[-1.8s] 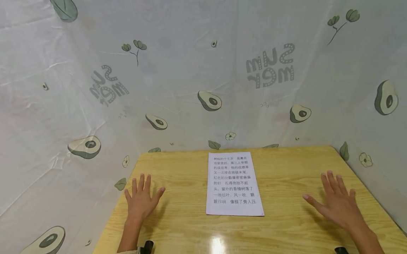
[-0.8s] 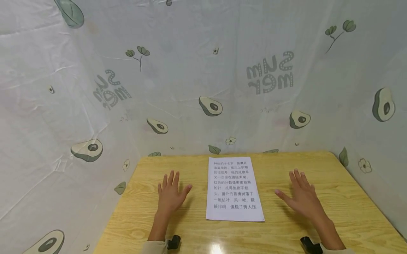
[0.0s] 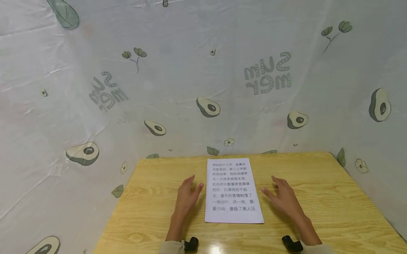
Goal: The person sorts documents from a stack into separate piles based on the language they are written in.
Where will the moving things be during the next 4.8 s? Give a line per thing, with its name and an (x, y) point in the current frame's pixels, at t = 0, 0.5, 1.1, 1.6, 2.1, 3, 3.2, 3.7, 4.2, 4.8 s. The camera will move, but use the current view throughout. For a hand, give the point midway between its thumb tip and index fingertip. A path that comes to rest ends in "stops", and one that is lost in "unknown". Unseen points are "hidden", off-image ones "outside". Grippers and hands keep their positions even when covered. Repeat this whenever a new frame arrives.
white sheet with Chinese text: (231, 188) (231, 188) (232, 189) (232, 189) (232, 189) (233, 184) (233, 183) (233, 182) (231, 181) (216, 186)
left hand: (202, 180) (208, 180) (211, 184) (212, 186) (215, 184) (213, 183) (212, 183) (212, 183) (211, 183) (196, 188)
right hand: (271, 183) (262, 184) (259, 188) (259, 188) (257, 187) (261, 183) (261, 182) (262, 182) (260, 182) (245, 186)

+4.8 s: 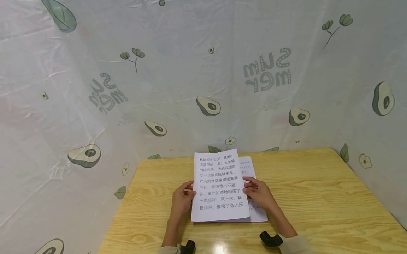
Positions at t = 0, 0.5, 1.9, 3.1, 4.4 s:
white sheet with Chinese text: (218, 185) (205, 187) (184, 192) stops
left hand: (199, 187) (186, 190) (165, 193) (165, 193) (199, 178)
right hand: (247, 184) (233, 186) (211, 190) (210, 191) (262, 178)

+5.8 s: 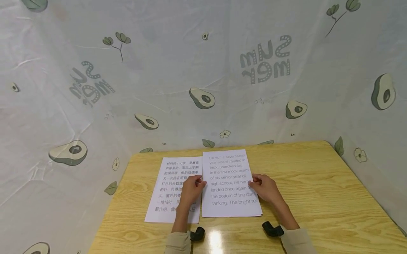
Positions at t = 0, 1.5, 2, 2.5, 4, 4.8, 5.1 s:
white sheet with English text: (228, 181) (229, 181) (230, 176) (235, 175) (271, 177) (282, 182) (283, 184)
left hand: (208, 179) (210, 178) (209, 176) (215, 176) (249, 177) (260, 180) (260, 181)
right hand: (255, 179) (255, 177) (257, 174) (263, 174) (300, 175) (313, 179) (312, 181)

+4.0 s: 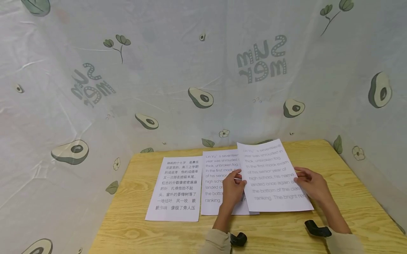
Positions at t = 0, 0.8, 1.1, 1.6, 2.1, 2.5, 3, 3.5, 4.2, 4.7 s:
white sheet with English text: (270, 176) (286, 186) (288, 186) (288, 184) (277, 185) stops
left hand: (248, 176) (258, 179) (259, 180) (260, 179) (248, 175) (230, 175) (211, 175) (204, 177) (207, 181) (208, 182)
right hand: (298, 174) (311, 177) (311, 179) (311, 179) (306, 177) (289, 175) (268, 176) (258, 177) (257, 180) (257, 181)

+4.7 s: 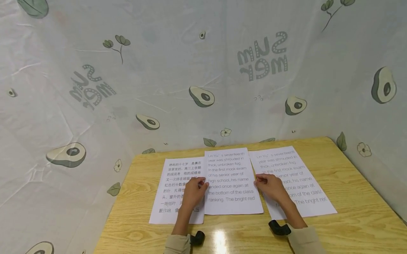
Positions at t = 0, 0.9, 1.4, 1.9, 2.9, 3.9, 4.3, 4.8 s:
white sheet with English text: (230, 179) (230, 179) (230, 174) (230, 174) (263, 175) (284, 178) stops
left hand: (211, 181) (214, 180) (210, 177) (209, 177) (241, 178) (262, 179) stops
right hand: (259, 179) (255, 175) (259, 173) (259, 173) (294, 176) (317, 175) stops

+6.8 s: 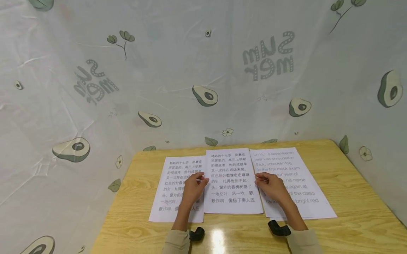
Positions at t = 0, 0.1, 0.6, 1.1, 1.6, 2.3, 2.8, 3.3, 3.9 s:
white sheet with Chinese text: (231, 180) (231, 180) (231, 180) (231, 179) (232, 175) (223, 179) (213, 184) (198, 187) (184, 187)
left hand: (210, 176) (211, 177) (212, 179) (214, 178) (211, 176) (203, 177) (192, 181) (175, 184) (163, 185)
right hand: (259, 179) (259, 179) (258, 181) (256, 178) (260, 174) (251, 177) (240, 182) (222, 185) (210, 185)

